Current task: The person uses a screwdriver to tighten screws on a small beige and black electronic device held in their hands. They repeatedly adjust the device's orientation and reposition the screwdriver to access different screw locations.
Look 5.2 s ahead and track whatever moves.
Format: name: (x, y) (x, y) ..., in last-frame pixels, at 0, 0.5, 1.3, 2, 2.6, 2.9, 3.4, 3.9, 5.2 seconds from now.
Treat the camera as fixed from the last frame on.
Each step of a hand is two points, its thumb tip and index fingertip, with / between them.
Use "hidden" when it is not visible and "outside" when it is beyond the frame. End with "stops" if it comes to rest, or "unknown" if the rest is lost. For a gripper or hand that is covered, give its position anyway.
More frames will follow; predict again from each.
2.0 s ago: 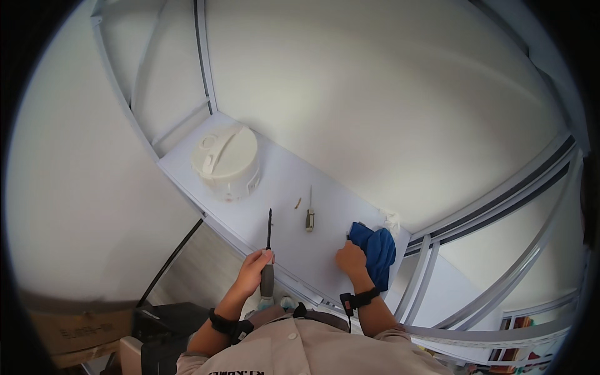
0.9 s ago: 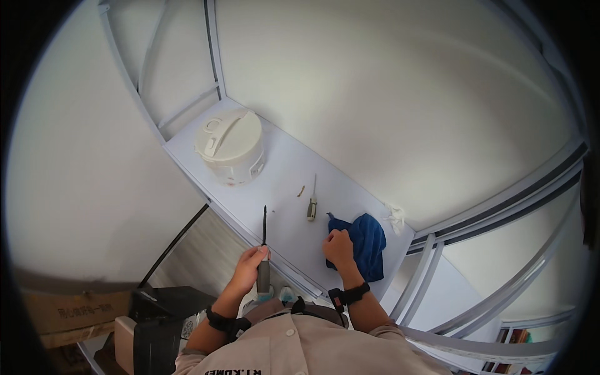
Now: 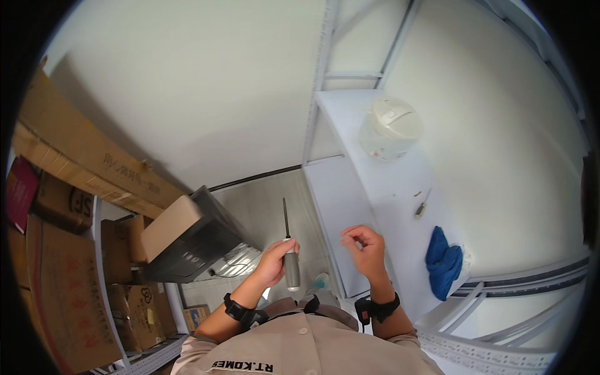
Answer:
long screwdriver with gray and white handle: (290, 248) (217, 286) (182, 295) (170, 289) (194, 304) (192, 293) (194, 293) (234, 281) (256, 265)
left hand: (291, 239)/(295, 253) (225, 283)/(229, 291) (190, 291)/(196, 291) (173, 281)/(179, 287) (143, 275)/(149, 281) (149, 274)/(154, 276) (153, 272)/(159, 271) (200, 256)/(207, 258) (235, 236)/(239, 239)
right hand: (348, 238)/(348, 237) (238, 287)/(238, 284) (196, 294)/(198, 291) (189, 312)/(190, 294) (218, 309)/(204, 301) (216, 304)/(203, 295) (217, 305)/(204, 295) (249, 299)/(245, 285) (266, 280)/(266, 269)

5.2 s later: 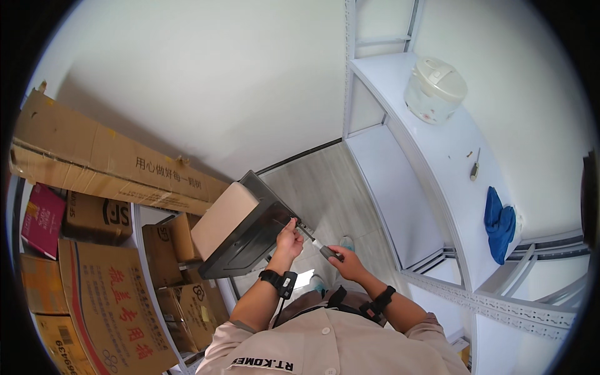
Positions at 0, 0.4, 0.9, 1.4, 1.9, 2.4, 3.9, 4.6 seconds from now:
right hand: (331, 259)/(329, 248) (331, 256)/(329, 245) (328, 255)/(326, 245) (328, 253)/(324, 246) (328, 250)/(321, 245) (323, 256)/(325, 245) (327, 250)/(327, 247) (331, 247)/(328, 249)

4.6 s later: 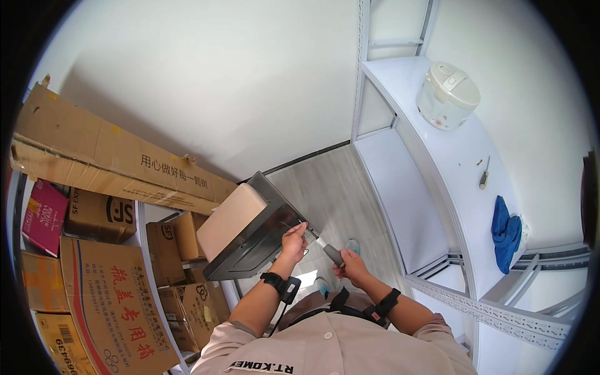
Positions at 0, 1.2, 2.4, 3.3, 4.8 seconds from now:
long screwdriver with gray and white handle: (322, 242) (322, 243) (322, 244) (324, 246) (334, 251)
left hand: (305, 223)/(307, 224) (304, 221)/(303, 225) (307, 225)/(312, 226) (325, 240)/(323, 246) (308, 241)/(314, 237)

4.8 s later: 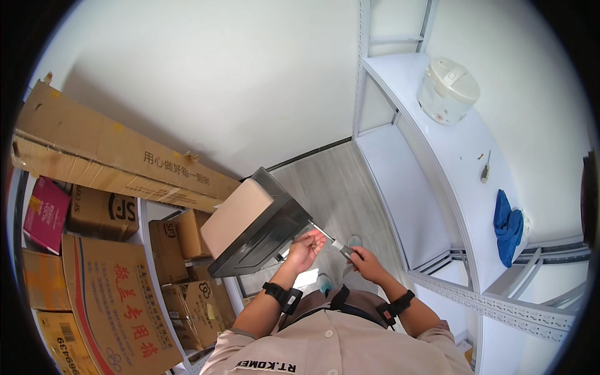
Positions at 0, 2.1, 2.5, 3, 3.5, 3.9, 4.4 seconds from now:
left hand: (312, 235)/(317, 232) (292, 225)/(300, 229) (293, 226)/(300, 229) (299, 228)/(305, 230) (298, 228)/(305, 231) (293, 227)/(299, 230) (293, 228)/(299, 230)

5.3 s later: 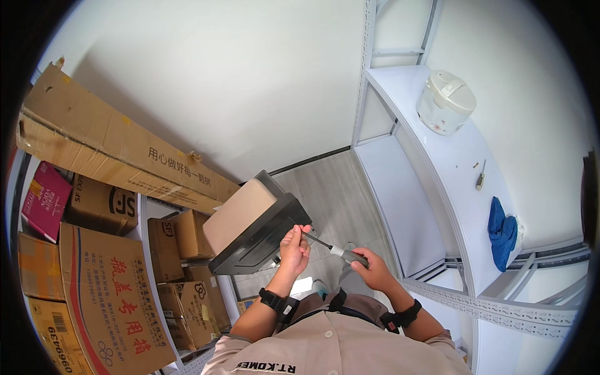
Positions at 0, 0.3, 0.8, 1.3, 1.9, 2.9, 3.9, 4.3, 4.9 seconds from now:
left hand: (295, 226)/(302, 229) (299, 227)/(305, 230) (319, 233)/(321, 237) (326, 236)/(325, 241) (324, 237)/(322, 241) (320, 235)/(319, 239) (324, 233)/(322, 242) stops
right hand: (354, 263)/(353, 254) (355, 263)/(353, 255) (354, 262)/(352, 255) (346, 258)/(344, 255) (345, 253)/(342, 254) (346, 250)/(341, 252) stops

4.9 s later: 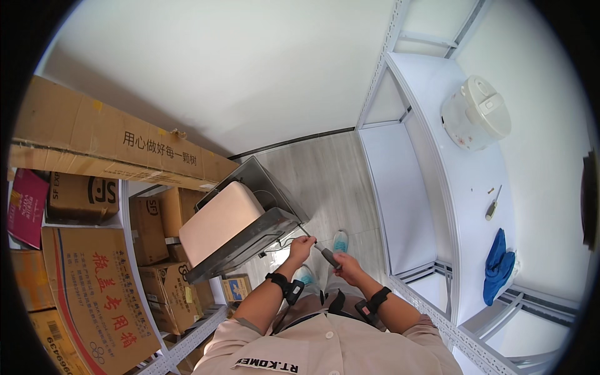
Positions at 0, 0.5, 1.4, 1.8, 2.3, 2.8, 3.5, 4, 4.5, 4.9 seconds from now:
left hand: (314, 236)/(315, 242) (315, 235)/(315, 240) (322, 241)/(317, 251) (324, 243)/(321, 250) (324, 242)/(320, 252) (319, 243)/(318, 245) (316, 241)/(316, 243) (299, 225)/(303, 226) stops

